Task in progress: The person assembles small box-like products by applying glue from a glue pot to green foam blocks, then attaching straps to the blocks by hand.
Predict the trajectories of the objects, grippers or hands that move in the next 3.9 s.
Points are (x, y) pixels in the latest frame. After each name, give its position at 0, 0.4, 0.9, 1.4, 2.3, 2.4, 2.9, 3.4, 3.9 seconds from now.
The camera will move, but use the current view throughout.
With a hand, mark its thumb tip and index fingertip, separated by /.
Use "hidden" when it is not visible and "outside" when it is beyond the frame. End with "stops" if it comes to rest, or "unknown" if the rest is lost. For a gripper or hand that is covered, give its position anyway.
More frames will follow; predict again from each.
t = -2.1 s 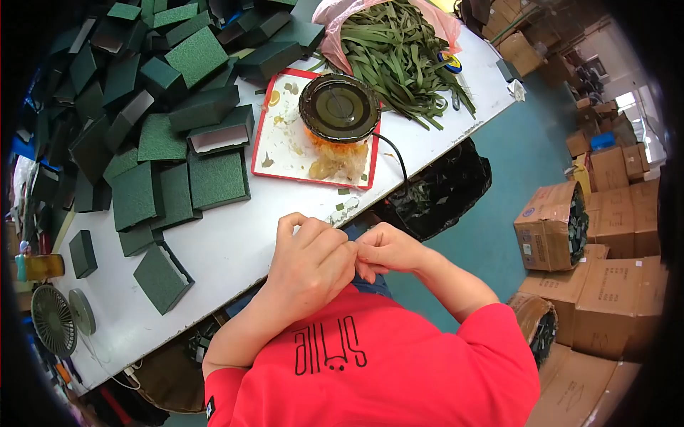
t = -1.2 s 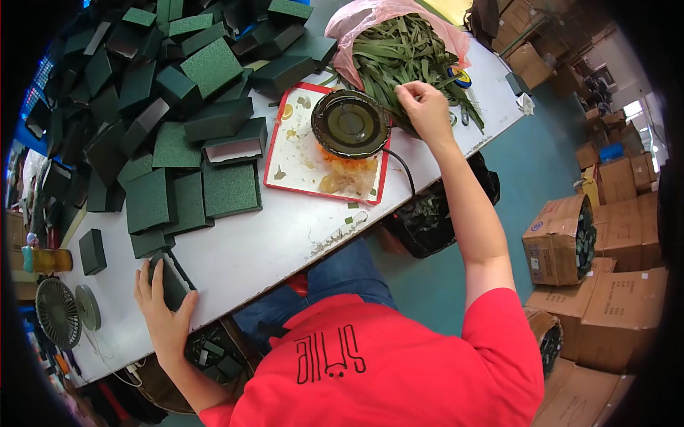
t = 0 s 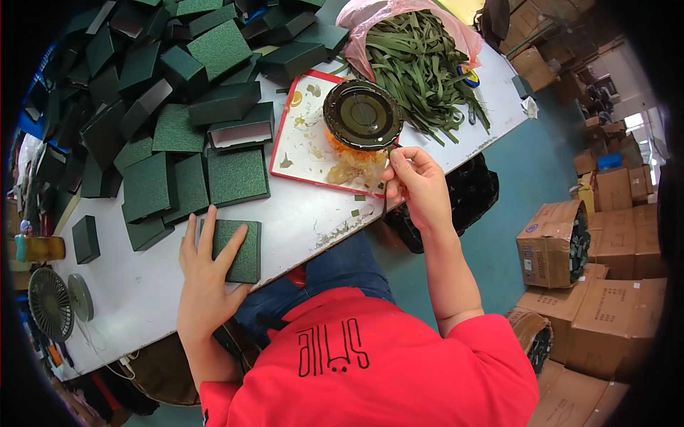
dark green box sleeve: (235, 251) (241, 243) (248, 250) (247, 251) (234, 283) (241, 283) (221, 265) (255, 256) (257, 258)
green ribbon strap: (386, 187) (381, 188) (382, 186) (384, 192) (339, 228) (332, 234) (301, 258) (329, 242) (326, 235)
left hand: (244, 285)/(233, 228) (259, 272)/(226, 219) (264, 280)/(243, 227) (273, 277)/(250, 226) (288, 295)/(272, 221) (291, 295)/(279, 226) (279, 278)/(253, 211) (279, 283)/(250, 218) (263, 290)/(227, 223)
right hand: (395, 155)/(389, 158) (395, 150)/(389, 153) (388, 145)/(387, 153) (393, 169)/(392, 175) (301, 280)/(320, 283) (304, 283)/(322, 285) (322, 242)/(316, 246) (370, 210)/(349, 204) (401, 182)/(384, 180)

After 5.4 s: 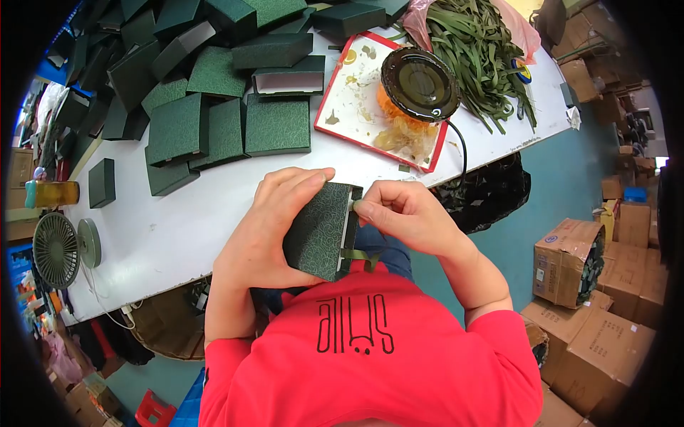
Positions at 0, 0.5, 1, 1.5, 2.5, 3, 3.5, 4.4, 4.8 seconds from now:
dark green box sleeve: (322, 231) (325, 240) (311, 228) (326, 236) (243, 209) (237, 193) (259, 190) (396, 276) (382, 263)
green ribbon strap: (367, 258) (363, 260) (364, 227) (374, 244) (254, 160) hidden hidden (372, 265) (369, 251)
green ribbon strap: hidden hidden hidden hidden hidden (493, 111) (532, 168) (424, 185) (419, 186)
left hand: (328, 264)/(330, 176) (324, 267)/(339, 195) (315, 262)/(316, 179) (324, 269)/(333, 195) (216, 208)/(209, 193) (258, 232)/(237, 232) (277, 224)/(257, 148) (372, 332)/(423, 231) (369, 312)/(414, 224)
right hand: (358, 209)/(361, 222) (351, 215)/(371, 230) (393, 181)/(384, 168) (369, 205)/(374, 183) (458, 83)/(466, 79) (492, 82)/(490, 90) (548, 159)/(533, 144) (422, 210)/(417, 199) (426, 175)/(411, 170)

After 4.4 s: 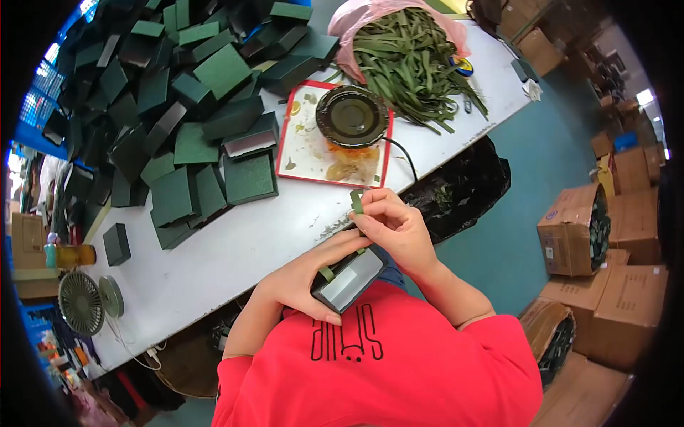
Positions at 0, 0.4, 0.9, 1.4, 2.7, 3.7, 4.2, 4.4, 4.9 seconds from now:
dark green box sleeve: (348, 280) (339, 272) (266, 234) (264, 234) (277, 237) (272, 232) (271, 238) (265, 240) (271, 240)
green ribbon strap: (327, 273) (326, 264) (273, 244) (270, 244) (270, 251) (272, 247) (266, 255) (258, 257) (265, 256)
green ribbon strap: (357, 203) (354, 204) (375, 157) (376, 150) hidden (300, 237) (328, 229) (331, 224) (343, 211)
left hand: (336, 327)/(368, 240) (334, 312)/(362, 236) (285, 263)/(266, 200) (281, 258)/(261, 200) (293, 267)/(274, 200) (287, 254)/(268, 195) (290, 266)/(265, 199) (282, 269)/(258, 206) (284, 271)/(265, 206)
right hand: (359, 223)/(354, 215) (357, 195)/(347, 193) (380, 156)/(378, 155) (377, 146)/(376, 152) (299, 255)/(309, 258) (330, 251)/(332, 266) (369, 202)/(358, 195) (392, 183)/(379, 178) (385, 158)/(377, 158)

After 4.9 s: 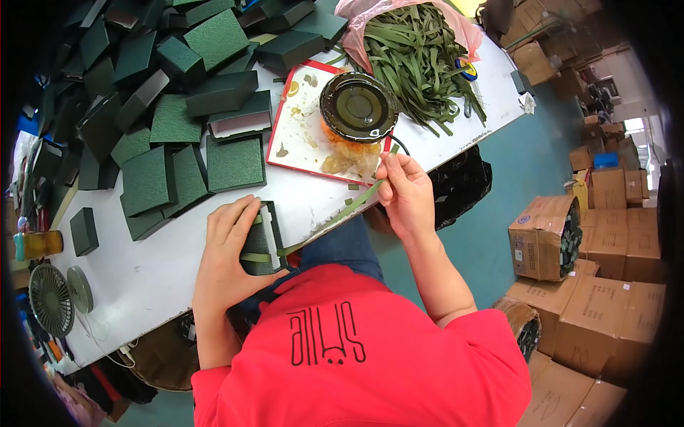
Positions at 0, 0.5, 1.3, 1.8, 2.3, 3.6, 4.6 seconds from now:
dark green box sleeve: (262, 239) (278, 237) (269, 237) (262, 253) (266, 262) (193, 270) (134, 311)
green ribbon strap: (254, 257) (271, 256) (262, 255) (252, 271) (260, 275) (193, 283) (130, 314)
green ribbon strap: (344, 211) (346, 213) (348, 226) (324, 265) (325, 268) (259, 243) (132, 254)
left hand: (273, 272)/(258, 201) (294, 270)/(282, 200) (288, 270)/(275, 198) (295, 279)/(280, 200) (291, 277)/(297, 212) (238, 288)/(213, 230) (163, 200)/(129, 181)
right hand: (392, 157)/(383, 156) (383, 146)/(374, 152) (378, 156)/(376, 167) (304, 222)/(310, 229) (305, 228)/(321, 235) (329, 219)/(325, 224) (428, 124)/(432, 126)

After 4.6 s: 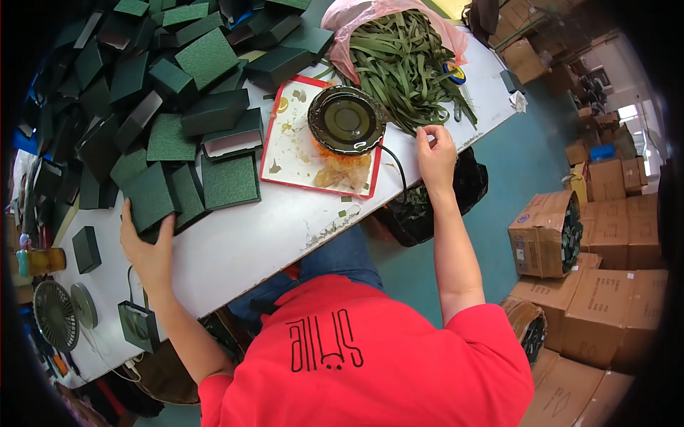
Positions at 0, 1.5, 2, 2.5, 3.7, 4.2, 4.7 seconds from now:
dark green box sleeve: (151, 197) (252, 235) (262, 248) (267, 245) (281, 259) (260, 242) (252, 250)
green ribbon strap: (419, 130) (370, 181) (364, 194) (364, 195) hidden (291, 249) (321, 233)
left hand: (162, 219)/(128, 201) (257, 267)/(243, 208) (270, 279)/(248, 215) (277, 274)/(251, 210) (283, 282)/(273, 221) (282, 264)/(242, 201) (271, 275)/(231, 213)
right hand: (417, 131)/(422, 133) (376, 166)/(372, 170) (370, 152)/(371, 164) (373, 158)/(375, 171) (296, 275)/(310, 279) (309, 275)/(310, 286) (374, 196)/(357, 188)

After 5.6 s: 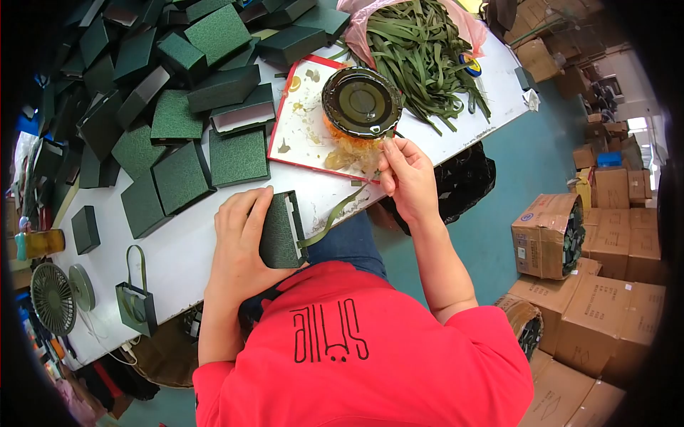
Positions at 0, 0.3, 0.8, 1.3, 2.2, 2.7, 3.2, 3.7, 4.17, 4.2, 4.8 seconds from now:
dark green box sleeve: (281, 231) (281, 230) (280, 230) (286, 245) (290, 248) (292, 250) (279, 245) (215, 250) stops
green ribbon strap: (339, 209) (337, 209) (337, 209) (326, 265) (324, 262) (327, 254) (331, 239) (246, 189) (213, 194) stops
right hand: (389, 141)/(381, 146) (385, 138)/(375, 148) (389, 141)/(380, 150) (319, 221)/(323, 227) (310, 227)/(318, 235) (311, 223)/(317, 231) (386, 168)/(373, 164) (440, 129)/(436, 133) (442, 117)/(435, 120) (442, 116)/(434, 117) (425, 262)/(422, 167)

